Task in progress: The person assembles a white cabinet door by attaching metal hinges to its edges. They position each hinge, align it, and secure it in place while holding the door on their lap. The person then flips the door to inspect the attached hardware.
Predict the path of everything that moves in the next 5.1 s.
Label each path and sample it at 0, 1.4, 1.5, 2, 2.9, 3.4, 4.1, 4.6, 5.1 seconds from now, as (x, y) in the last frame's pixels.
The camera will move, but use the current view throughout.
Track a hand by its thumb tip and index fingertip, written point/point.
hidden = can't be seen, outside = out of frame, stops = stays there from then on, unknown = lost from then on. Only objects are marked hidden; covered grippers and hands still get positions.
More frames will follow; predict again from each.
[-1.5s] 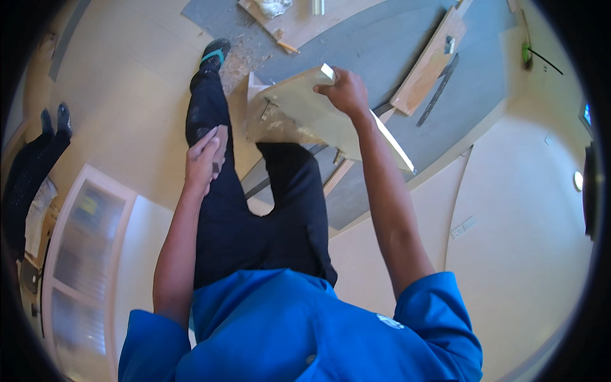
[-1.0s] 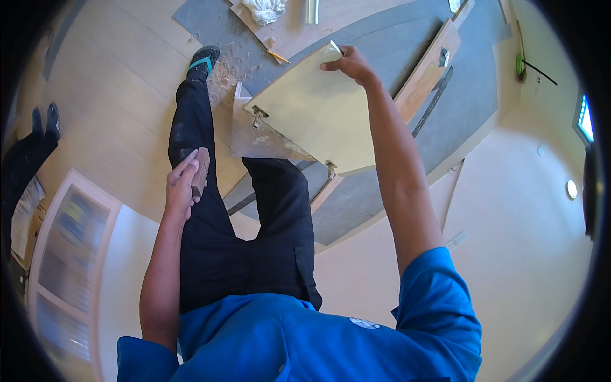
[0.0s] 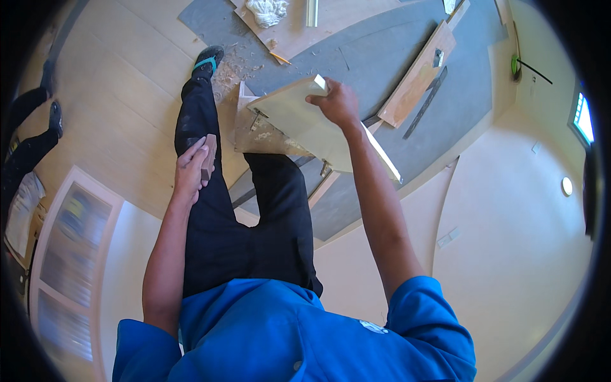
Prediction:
white cabinet door with metal hinges: (313, 126) (279, 167) (275, 171) (272, 175) (300, 156) (287, 156) (290, 147) (317, 128) (315, 133)
small wooden hand plane: (208, 158) (241, 143) (241, 147) (230, 151) (260, 121) (258, 128) (228, 173) (200, 143) (209, 150)
left hand: (206, 146)/(208, 138) (248, 139)/(248, 146) (247, 146)/(244, 152) (234, 147)/(232, 152) (243, 130)/(275, 96) (248, 130)/(278, 95) (216, 178)/(224, 162) (203, 140)/(206, 131) (207, 140)/(213, 136)
right hand: (307, 99)/(318, 88) (290, 151)/(300, 144) (293, 141)/(301, 136) (318, 152)/(322, 155) (330, 221)/(337, 210) (316, 218)/(327, 208) (285, 144)/(298, 134) (339, 104)/(341, 101) (335, 108)/(337, 105)

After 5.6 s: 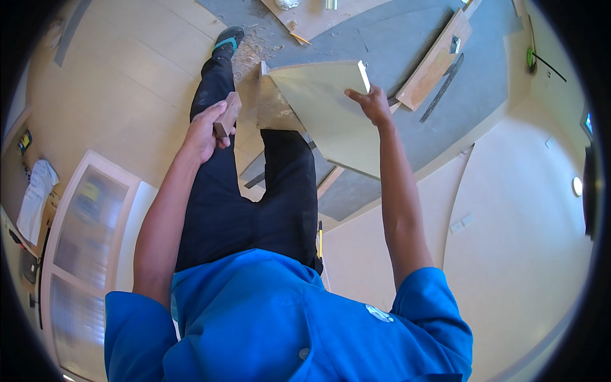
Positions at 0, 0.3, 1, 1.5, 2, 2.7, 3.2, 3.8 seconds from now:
white cabinet door with metal hinges: (330, 113) (316, 116) (298, 140) stops
small wooden hand plane: (227, 115) (230, 118) (232, 133) (232, 123) (230, 111) (222, 130) (228, 123) (227, 118)
left hand: (222, 101)/(231, 104) (228, 105)/(232, 104) (239, 122)/(238, 114) (245, 117)/(237, 107) (244, 99)/(238, 95) (230, 119)/(226, 113) (238, 107)/(235, 103) (236, 107)/(236, 102)
right hand: (345, 92)/(352, 87) (327, 105)/(339, 96) (270, 148)/(273, 131) (255, 147)/(260, 126) (253, 145)/(258, 125) (252, 147)/(259, 125) (258, 144)/(265, 122) (253, 146)/(260, 125)

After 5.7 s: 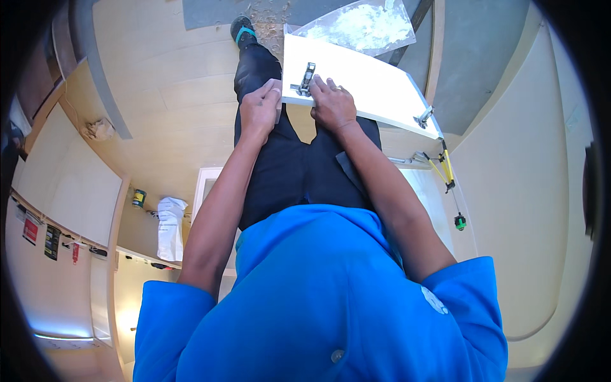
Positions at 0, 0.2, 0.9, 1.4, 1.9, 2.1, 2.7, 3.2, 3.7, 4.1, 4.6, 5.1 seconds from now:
white cabinet door with metal hinges: (355, 79) (353, 80) (338, 79) (348, 36) (338, 87) (339, 89) (338, 86) (335, 80) (339, 82) (338, 82) (335, 80) (343, 28)
small wooden hand plane: (277, 99) (273, 98) (264, 92) (271, 99) (274, 114) (276, 116) (275, 88) (272, 111) (275, 82) (275, 107) (251, 68) (266, 102)
left hand: (275, 87)/(273, 79) (271, 86)/(270, 80) (254, 83)/(257, 74) (263, 94)/(266, 85) (269, 109)/(267, 99) (270, 112)/(267, 101) (270, 74)/(271, 74) (269, 104)/(268, 97) (272, 70)/(273, 73) (271, 103)/(271, 95) (248, 58)/(251, 57) (255, 96)/(258, 88)
right hand: (317, 101)/(312, 80) (314, 103)/(309, 81) (335, 80)/(338, 67) (341, 13)/(342, 1) (322, 100)/(317, 86) (321, 108)/(314, 90) (317, 113)/(310, 91) (321, 111)/(314, 91) (318, 114)/(312, 94) (320, 113)/(314, 92) (320, 105)/(313, 89) (329, 4)/outside

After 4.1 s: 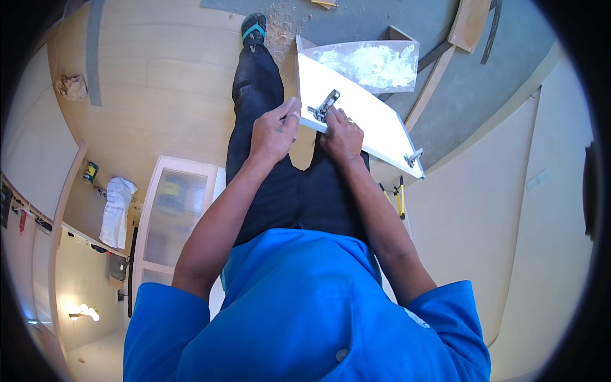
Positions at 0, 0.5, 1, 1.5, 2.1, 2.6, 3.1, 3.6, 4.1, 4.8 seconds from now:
white cabinet door with metal hinges: (354, 109) (356, 107) (375, 61) (369, 69) (351, 113) (351, 112) (350, 112) (352, 116) stops
small wooden hand plane: (293, 116) (268, 65) (276, 106) (283, 107) (283, 119) (287, 114) (283, 94) (284, 121) (279, 119) (275, 116)
left hand: (293, 111)/(291, 101) (269, 53)/(271, 53) (269, 96)/(270, 88) (279, 98)/(280, 89) (282, 113)/(279, 101) (289, 109)/(286, 103) (284, 85)/(288, 84) (284, 111)/(286, 105) (281, 111)/(279, 103) (278, 105)/(275, 94)
right hand: (327, 133)/(328, 111) (332, 126)/(332, 109) (375, 34)/(378, 25) (370, 45)/(372, 30) (330, 125)/(329, 108) (320, 134)/(320, 115) (322, 135)/(321, 113) (318, 132)/(318, 111) (313, 135)/(314, 116) (311, 135)/(312, 113)

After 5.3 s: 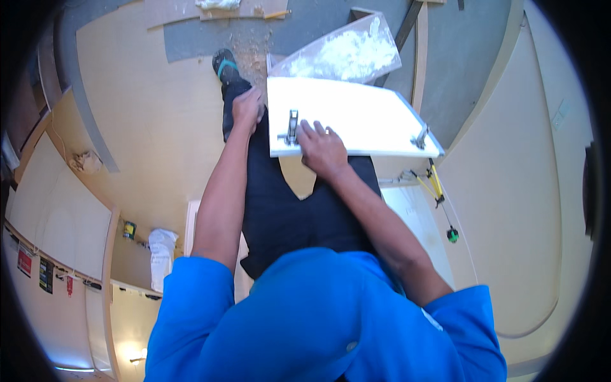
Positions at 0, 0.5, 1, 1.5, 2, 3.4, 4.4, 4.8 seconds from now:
white cabinet door with metal hinges: (344, 117) (342, 116) (338, 115) (336, 114) (335, 113) (332, 114) (327, 73) (338, 58)
small wooden hand plane: (260, 103) (266, 105) (265, 155) (270, 121) (274, 148) (267, 108) (258, 109) (260, 110)
left hand: (261, 92)/(263, 90) (265, 94)/(263, 90) (260, 146)/(259, 135) (267, 110)/(271, 108) (270, 143)/(266, 133) (258, 102)/(256, 101) (251, 101)/(251, 96) (251, 102)/(253, 98)
right hand: (307, 147)/(301, 127) (310, 149)/(302, 128) (315, 143)/(307, 124) (318, 147)/(309, 127) (320, 146)/(312, 125) (321, 148)/(313, 129) (324, 57)/(321, 39) (324, 29)/(322, 18)

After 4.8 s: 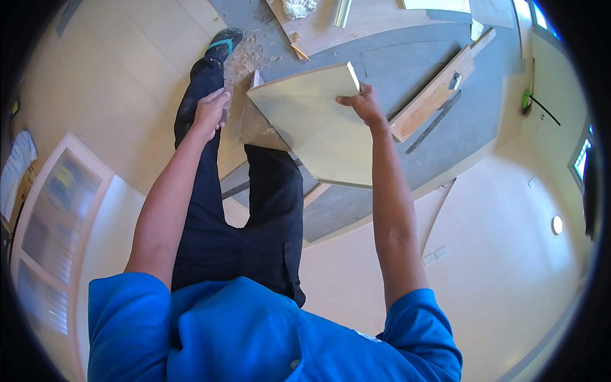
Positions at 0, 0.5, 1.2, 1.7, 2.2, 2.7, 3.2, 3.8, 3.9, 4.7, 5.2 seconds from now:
white cabinet door with metal hinges: (323, 124) (316, 127) (303, 132) (292, 159) (285, 163) (285, 162) (286, 164) (288, 167) (288, 167) (293, 161) (310, 132)
small wooden hand plane: (224, 106) (227, 104) (230, 104) (224, 133) (224, 156) (230, 103) (223, 141) (220, 158) (221, 154) (196, 128) (215, 133)
left hand: (228, 93)/(227, 91) (232, 92)/(231, 90) (236, 89)/(231, 87) (227, 124)/(227, 116) (227, 154)/(221, 141) (234, 95)/(234, 92) (232, 128)/(227, 128) (221, 152)/(220, 136) (224, 149)/(222, 136) (199, 113)/(201, 106) (218, 122)/(217, 114)
right hand: (338, 99)/(342, 90) (336, 105)/(341, 95) (310, 134)/(323, 118) (275, 170)/(281, 148) (256, 178)/(260, 158) (254, 178)/(259, 159) (254, 179)/(259, 159) (251, 174)/(256, 154) (251, 173)/(257, 152) (286, 160)/(291, 144) (320, 112)/(328, 101)

